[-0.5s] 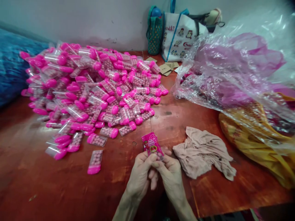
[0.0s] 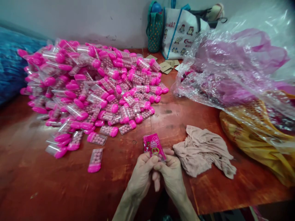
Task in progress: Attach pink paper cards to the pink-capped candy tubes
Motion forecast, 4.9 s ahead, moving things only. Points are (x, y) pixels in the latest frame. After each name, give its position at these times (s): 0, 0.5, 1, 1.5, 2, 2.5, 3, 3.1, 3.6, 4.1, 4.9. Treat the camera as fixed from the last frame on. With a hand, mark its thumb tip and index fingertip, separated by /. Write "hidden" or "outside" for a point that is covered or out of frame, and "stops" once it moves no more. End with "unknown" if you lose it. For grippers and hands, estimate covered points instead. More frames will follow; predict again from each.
pink-capped candy tube: (95, 160) (95, 160) (95, 160) (94, 161) (118, 149) stops
pink printed card sleeve: hidden hidden (152, 146) (152, 146) (152, 146) (152, 145) (152, 144) (153, 144) (217, 158) (209, 154) (178, 163)
right hand: (151, 162)/(153, 171) (150, 165)/(154, 177) (198, 158)/(200, 154) (199, 154)/(198, 157) (194, 155)/(195, 158) (162, 150)/(162, 150) (161, 150)/(157, 150) (163, 148)/(158, 146) (214, 162)/(208, 168) (207, 158)/(204, 163) (176, 169)/(173, 167)

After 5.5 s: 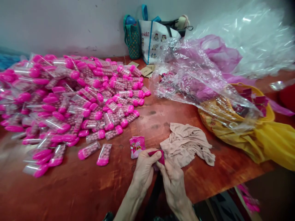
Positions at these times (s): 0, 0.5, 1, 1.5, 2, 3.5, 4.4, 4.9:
pink printed card sleeve: (158, 157) (152, 156) (150, 157) (146, 151) (143, 155) (138, 157) (111, 174) (98, 177)
left hand: (162, 152)/(162, 156) (156, 149)/(155, 152) (153, 148)/(152, 154) (152, 153)/(146, 148) (143, 153)/(138, 149) (137, 161)/(138, 160) (104, 175)/(103, 176) (89, 178)/(87, 184)
right hand: (161, 163)/(157, 168) (154, 164)/(154, 164) (157, 162)/(153, 170) (153, 161)/(148, 163) (147, 164)/(146, 157) (146, 159)/(142, 159) (116, 170)/(112, 170) (99, 174)/(101, 177)

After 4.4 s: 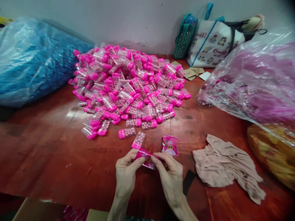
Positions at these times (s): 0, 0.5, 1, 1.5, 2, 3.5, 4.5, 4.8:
pink-capped candy tube: (138, 141) (138, 141) (138, 140) (144, 146) (158, 149) (169, 152) (157, 160) (157, 160)
pink printed card sleeve: (146, 159) (134, 157) (124, 150) (124, 147) (140, 144) (151, 146) (153, 146) (158, 147)
left hand: (144, 158)/(144, 159) (132, 155)/(131, 159) (120, 146)/(117, 144) (119, 144)/(118, 144) (135, 142)/(132, 143) (149, 143)/(151, 138) (150, 146)/(148, 145) (155, 149)/(156, 147)
right hand: (155, 158)/(152, 156) (142, 156)/(142, 158) (141, 142)/(134, 134) (146, 149)/(148, 150) (157, 149)/(160, 153) (167, 153)/(165, 147) (162, 153)/(161, 150) (165, 152)/(165, 157)

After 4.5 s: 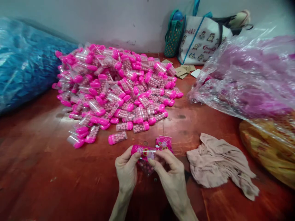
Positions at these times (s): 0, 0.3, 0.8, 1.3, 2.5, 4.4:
pink-capped candy tube: (147, 168) (147, 168) (147, 168) (144, 162) (156, 161) (156, 156)
pink printed card sleeve: (144, 153) (149, 153) (147, 155) (129, 150) (137, 153) (141, 144)
left hand: (140, 152)/(139, 151) (146, 156)/(146, 153) (143, 159)/(145, 156) (125, 147)/(126, 146) (135, 150)/(135, 145) unknown
right hand: (152, 160)/(152, 156) (155, 159)/(156, 164) (154, 161)/(153, 167) (149, 164)/(145, 160) (152, 168)/(155, 154) (154, 162)/(155, 150)

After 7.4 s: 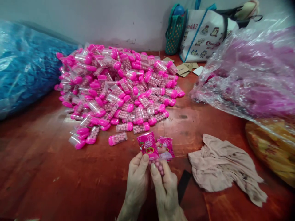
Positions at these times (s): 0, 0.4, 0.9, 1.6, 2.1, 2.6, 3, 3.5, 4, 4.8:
pink-capped candy tube: (156, 163) (158, 157) (164, 163) (169, 166) (168, 163) (166, 158) (165, 158) (169, 162) (167, 158) (168, 157)
pink printed card sleeve: (148, 145) (154, 140) (174, 146) (184, 156) (183, 152) (174, 142) (175, 143) (184, 149) (184, 151) (180, 146)
left hand: (150, 152)/(156, 145) (154, 157)/(159, 149) (166, 169)/(169, 166) (171, 173)/(175, 172) (172, 169)/(176, 163) (166, 159)/(163, 144) (167, 160)/(166, 152) (171, 165)/(165, 157) (172, 163)/(165, 150) (169, 158)/(164, 147)
right hand: (155, 167)/(150, 170) (157, 163)/(152, 165) (167, 153)/(164, 157) (170, 155)/(169, 156) (168, 155)/(166, 155) (173, 153)/(167, 150) (171, 155)/(167, 158) (172, 152)/(171, 156) (172, 153)/(170, 157) (171, 153)/(166, 156)

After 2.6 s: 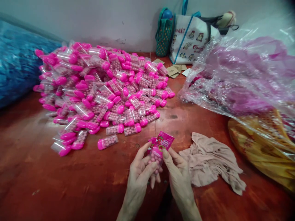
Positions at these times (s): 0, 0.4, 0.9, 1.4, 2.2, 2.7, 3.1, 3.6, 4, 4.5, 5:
pink-capped candy tube: (156, 159) (155, 159) (159, 162) (158, 158) (158, 158) (160, 157) (160, 161) (159, 156) (160, 156) (159, 171) (158, 155)
pink printed card sleeve: (164, 142) (165, 144) (174, 149) (173, 150) (169, 146) (174, 145) (174, 148) (167, 144) (166, 143) (155, 146) (150, 143)
left hand: (156, 160)/(153, 145) (157, 161)/(156, 153) (161, 166)/(156, 158) (162, 163)/(156, 150) (159, 159)/(155, 148) (162, 159)/(159, 153) (162, 163)/(157, 149) (161, 155)/(155, 145) (160, 155)/(155, 145) (155, 153)/(156, 148) (154, 146)/(162, 145)
right hand: (163, 153)/(157, 150) (161, 156)/(157, 158) (162, 153)/(161, 157) (162, 153)/(160, 157) (161, 153)/(157, 157) (168, 148)/(167, 145) (161, 152)/(160, 153) (162, 152)/(158, 154) (165, 151)/(159, 156) (159, 152)/(152, 166) (156, 163)/(152, 159)

